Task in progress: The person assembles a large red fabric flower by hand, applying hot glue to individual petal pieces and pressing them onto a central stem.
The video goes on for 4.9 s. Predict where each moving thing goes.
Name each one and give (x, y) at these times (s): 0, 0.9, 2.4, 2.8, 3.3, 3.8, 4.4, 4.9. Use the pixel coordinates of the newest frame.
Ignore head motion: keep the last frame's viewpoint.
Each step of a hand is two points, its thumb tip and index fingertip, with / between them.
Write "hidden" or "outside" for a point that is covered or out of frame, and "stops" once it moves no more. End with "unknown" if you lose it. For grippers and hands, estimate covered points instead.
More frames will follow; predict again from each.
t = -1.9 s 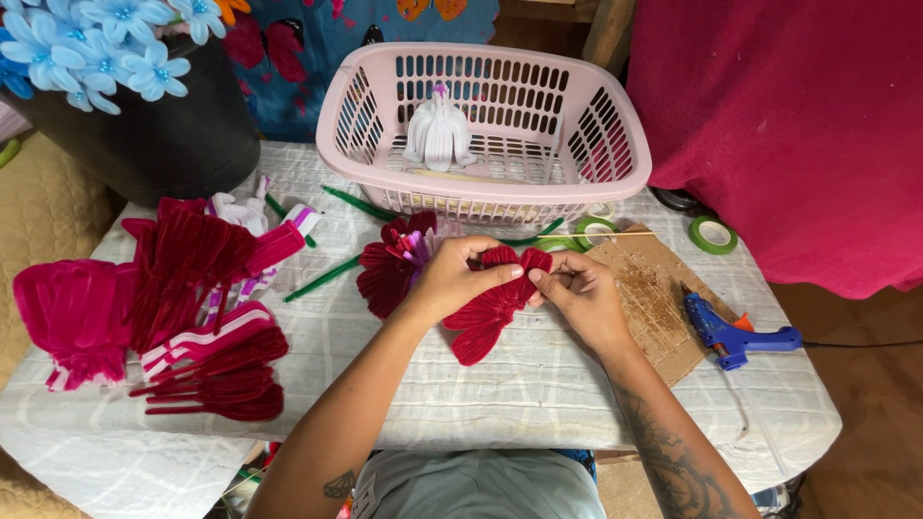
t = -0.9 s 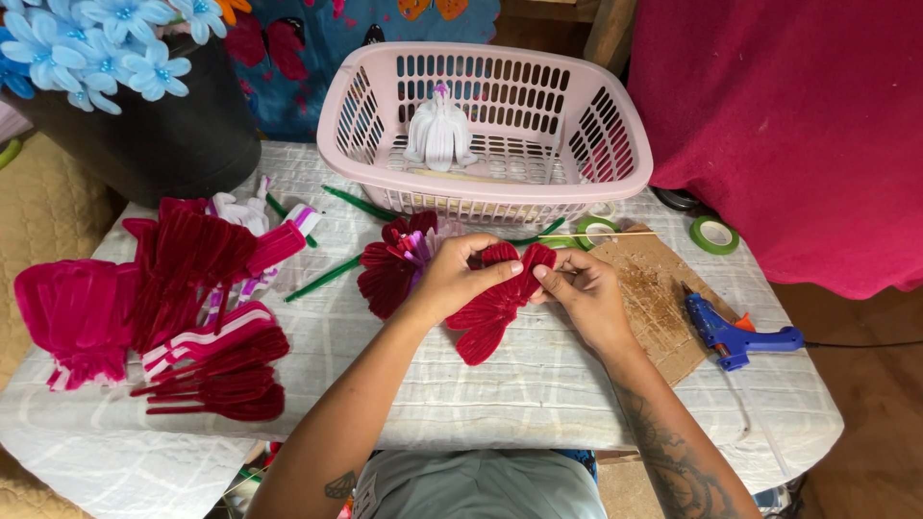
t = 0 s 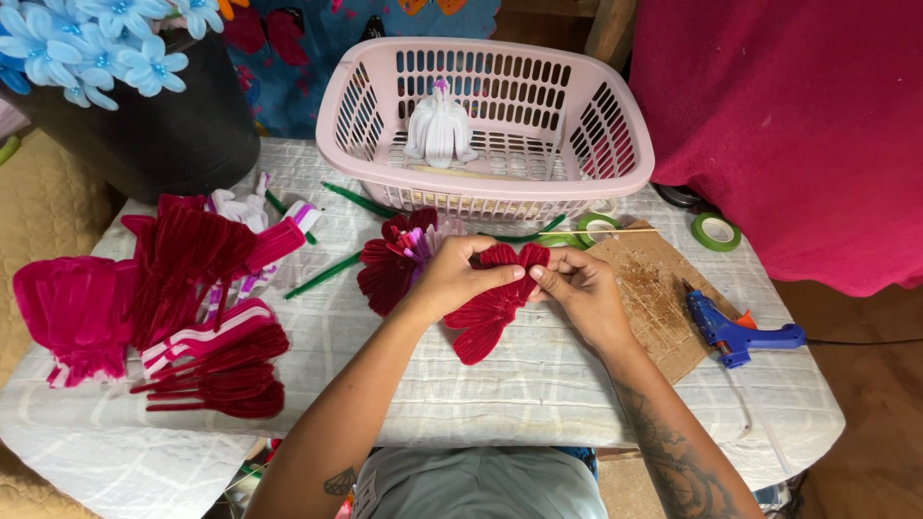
red fabric flower head: (493, 303) (492, 293) (503, 286) (506, 278) stops
single red fabric petal: (534, 261) (530, 252) (542, 243) stops
left hand: (528, 279)/(521, 269) (519, 267)/(509, 262) (515, 269)/(513, 236) (521, 290)/(514, 252) (525, 279)/(515, 261) (523, 276)/(513, 257) (522, 277)/(512, 260) (521, 281)/(510, 264)
right hand: (532, 267)/(529, 261) (519, 290)/(520, 288) (527, 277)/(529, 280) stops

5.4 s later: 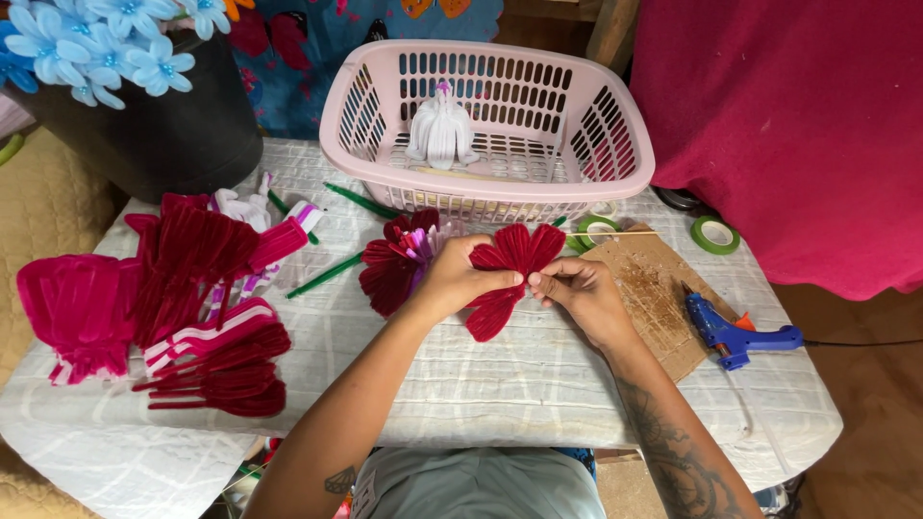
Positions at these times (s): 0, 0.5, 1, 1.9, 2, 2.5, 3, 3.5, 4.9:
left hand: (525, 281)/(512, 267) (524, 268)/(516, 261) (483, 221)/(504, 245) (484, 228)/(491, 250) (483, 208)/(492, 240) (509, 235)/(514, 258) (512, 267)/(513, 262) (518, 289)/(515, 263) (526, 275)/(516, 262)

